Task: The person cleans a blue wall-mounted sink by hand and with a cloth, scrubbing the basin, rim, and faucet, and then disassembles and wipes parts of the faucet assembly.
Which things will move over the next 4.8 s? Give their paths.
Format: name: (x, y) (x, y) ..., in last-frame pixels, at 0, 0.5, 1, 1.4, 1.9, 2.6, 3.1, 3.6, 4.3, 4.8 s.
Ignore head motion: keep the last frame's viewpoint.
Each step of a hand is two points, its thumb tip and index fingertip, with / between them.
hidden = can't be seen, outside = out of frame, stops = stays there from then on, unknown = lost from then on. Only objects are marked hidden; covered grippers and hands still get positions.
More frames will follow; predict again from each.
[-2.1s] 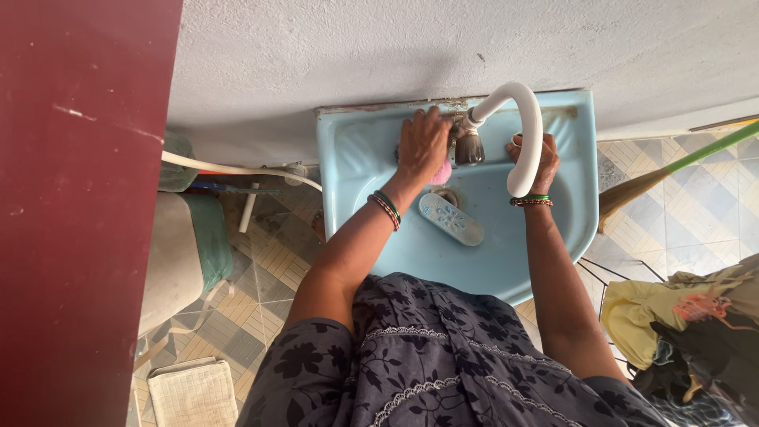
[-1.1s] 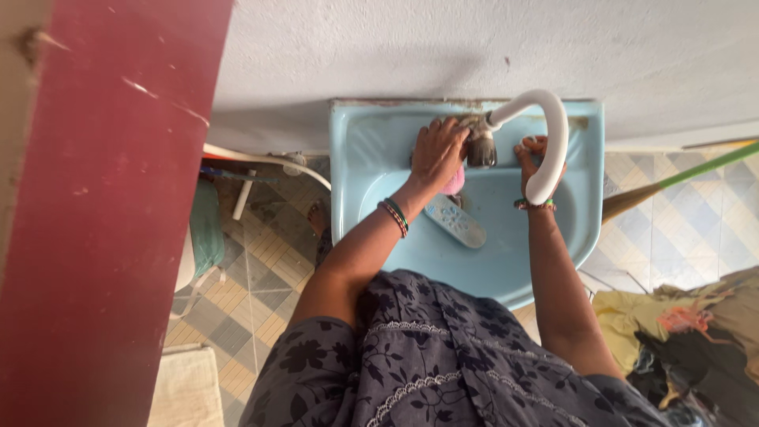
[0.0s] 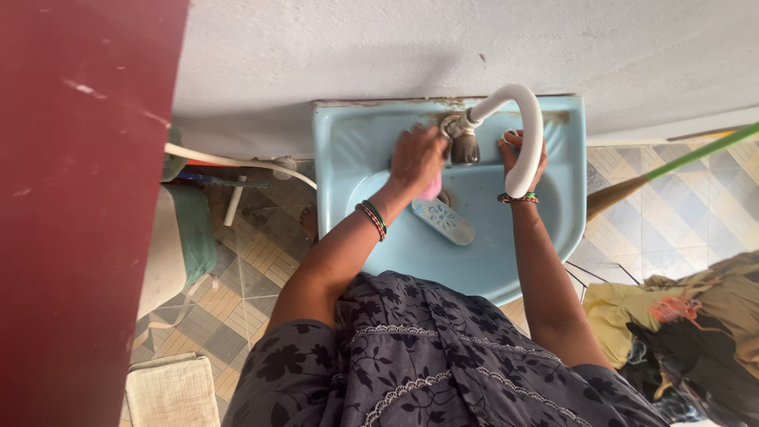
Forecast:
pink mesh scrubber: (432, 186) (439, 176) (442, 158) (442, 157) (413, 158) (417, 161) (408, 166) (417, 173) (429, 169) (427, 163)
left hand: (441, 156)/(440, 148) (443, 135)/(444, 130) (452, 117)/(448, 108) (450, 119)/(452, 114) (417, 118)/(418, 113) (421, 135)/(430, 115) (421, 130)/(422, 121) (429, 133)/(428, 128) (428, 138)/(430, 130) (426, 134)/(429, 119)

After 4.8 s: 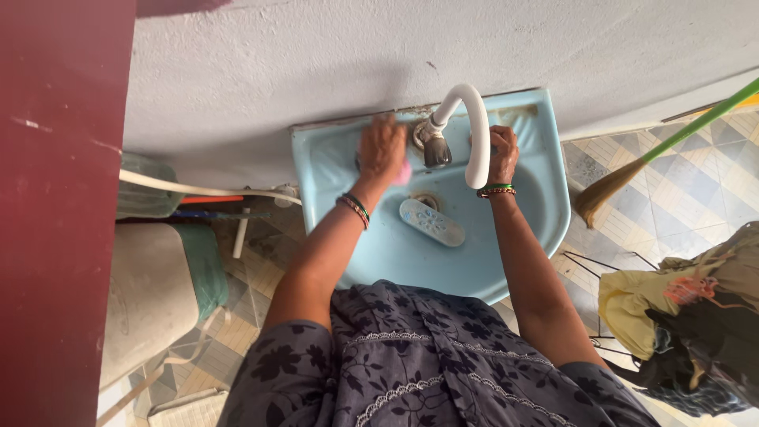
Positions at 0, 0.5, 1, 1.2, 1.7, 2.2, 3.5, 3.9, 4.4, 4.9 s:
pink mesh scrubber: (403, 172) (394, 178) (359, 212) (365, 223) (403, 235) (394, 216) stops
small white faucet nozzle cap: hidden hidden (474, 177) (468, 210) (451, 203) (395, 216) hidden hidden hidden hidden
left hand: (399, 144)/(399, 130) (399, 138)/(397, 136) (364, 174)/(359, 165) (371, 188)/(365, 179) (412, 219)/(409, 200) (396, 203)/(402, 203) (443, 167)/(450, 168) (444, 182)/(449, 182) (446, 192)/(449, 183) (433, 170)/(443, 169)
right hand: (472, 140)/(479, 133) (476, 148)/(481, 138) (475, 179)/(479, 176) (464, 213)/(468, 209) (450, 214)/(460, 187) (454, 154)/(440, 154) (455, 133)/(441, 124) (470, 130)/(460, 115) (471, 131)/(455, 120) (476, 132)/(461, 122)

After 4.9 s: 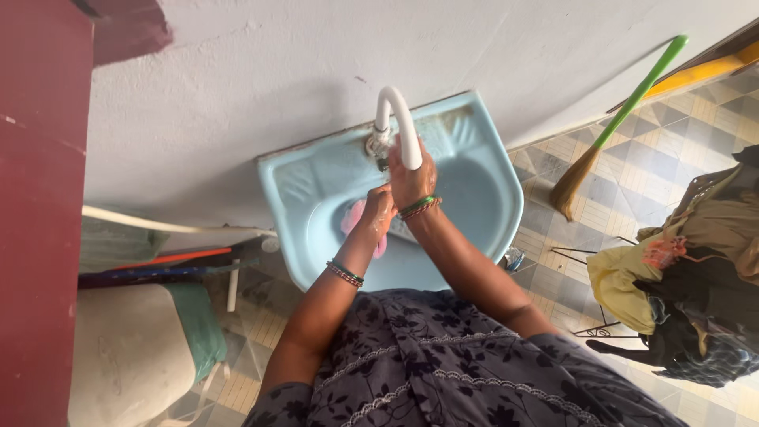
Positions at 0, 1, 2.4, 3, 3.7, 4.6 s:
left hand: (398, 185)/(407, 182) (386, 178)/(399, 172) (355, 226)/(357, 217) (357, 225)/(359, 217) (350, 232)/(354, 226) (330, 254)/(328, 244)
right hand: (421, 141)/(407, 135) (397, 161)/(394, 164) (387, 157)/(393, 130) (400, 143)/(438, 127) (387, 185)/(387, 192) (360, 147)/(345, 149)

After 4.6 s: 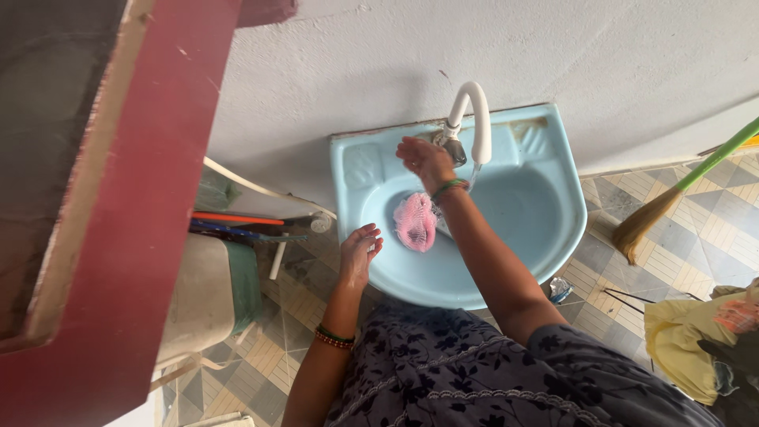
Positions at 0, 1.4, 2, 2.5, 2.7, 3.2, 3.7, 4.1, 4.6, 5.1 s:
small white faucet nozzle cap: hidden hidden hidden (463, 171) (459, 172) (451, 211) (487, 178) hidden hidden hidden
dark metal tap knob: (455, 152) (455, 152) (455, 152) (455, 152) (455, 152) (455, 152) (455, 152) (455, 152) (455, 152) (500, 140)
left hand: (374, 238)/(375, 228) (379, 236)/(380, 229) (473, 173)/(476, 170) (458, 162)/(473, 158) (455, 160)/(469, 163) (452, 198)/(456, 202) (491, 164)/(500, 168) (450, 193)/(453, 189) (423, 217)/(425, 211) (415, 219)/(419, 218)
right hand: (425, 142)/(410, 142) (430, 196)/(422, 195) (480, 156)/(475, 138) (501, 153)/(492, 143) (495, 160)/(488, 153) (474, 153)/(480, 168) (500, 114)/(499, 120) (499, 94)/(500, 86) (525, 134)/(506, 141) (478, 138)/(496, 133)

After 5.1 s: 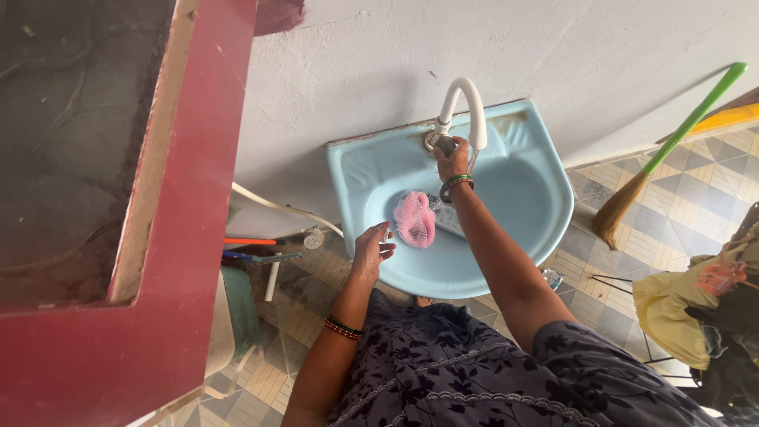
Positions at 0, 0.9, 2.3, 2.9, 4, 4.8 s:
white curved faucet spout: (472, 95) (472, 95) (472, 95) (472, 95) (474, 54) (454, 49)
small white faucet nozzle cap: hidden hidden (383, 243) (373, 214) hidden hidden
dark metal tap knob: (446, 146) (434, 161) (434, 161) (434, 161) hidden hidden
left hand: (386, 227)/(390, 226) (395, 228)/(398, 228) (397, 248)/(393, 237) (376, 200)/(382, 189) (414, 144)/(386, 127) (417, 145)/(388, 126)
right hand: (438, 141)/(455, 135) (475, 114)/(455, 110) (472, 173)/(478, 160) (447, 144)/(447, 122) (388, 96)/(394, 100) (391, 110)/(388, 95)

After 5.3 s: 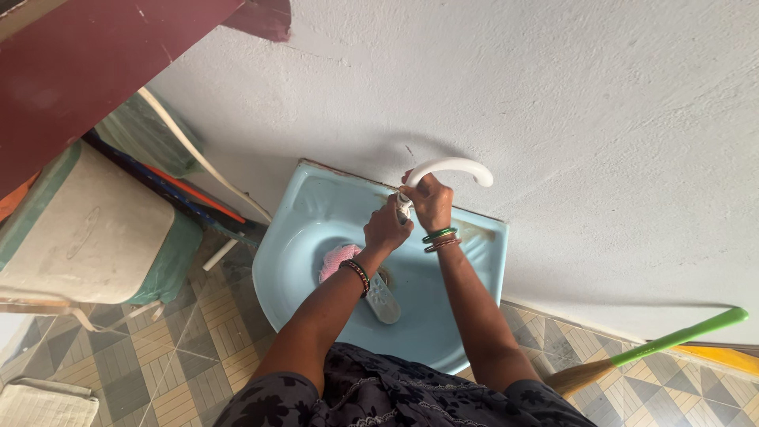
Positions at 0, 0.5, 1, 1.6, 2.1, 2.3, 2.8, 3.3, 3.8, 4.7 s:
white curved faucet spout: (453, 164) (451, 169) (420, 192) (408, 187) (399, 188) (397, 194) (425, 166) (410, 156) (405, 161) (425, 174)
left hand: (411, 223)/(397, 197) (412, 223)/(397, 193) (414, 220)/(399, 196) (414, 225)/(400, 199) (411, 217)/(396, 192) (412, 219)/(400, 194) (412, 222)/(397, 194) (412, 222)/(399, 195) (412, 223)/(400, 195) (409, 202)/(397, 169)
right hand: (404, 188)/(409, 177) (402, 185)/(398, 183) (404, 166)/(405, 171) (396, 185)/(398, 186) (397, 175)/(408, 185) (394, 173)/(403, 186) (404, 181)/(414, 188) (400, 181)/(417, 173) (402, 191)/(399, 170) (411, 194)/(419, 170)

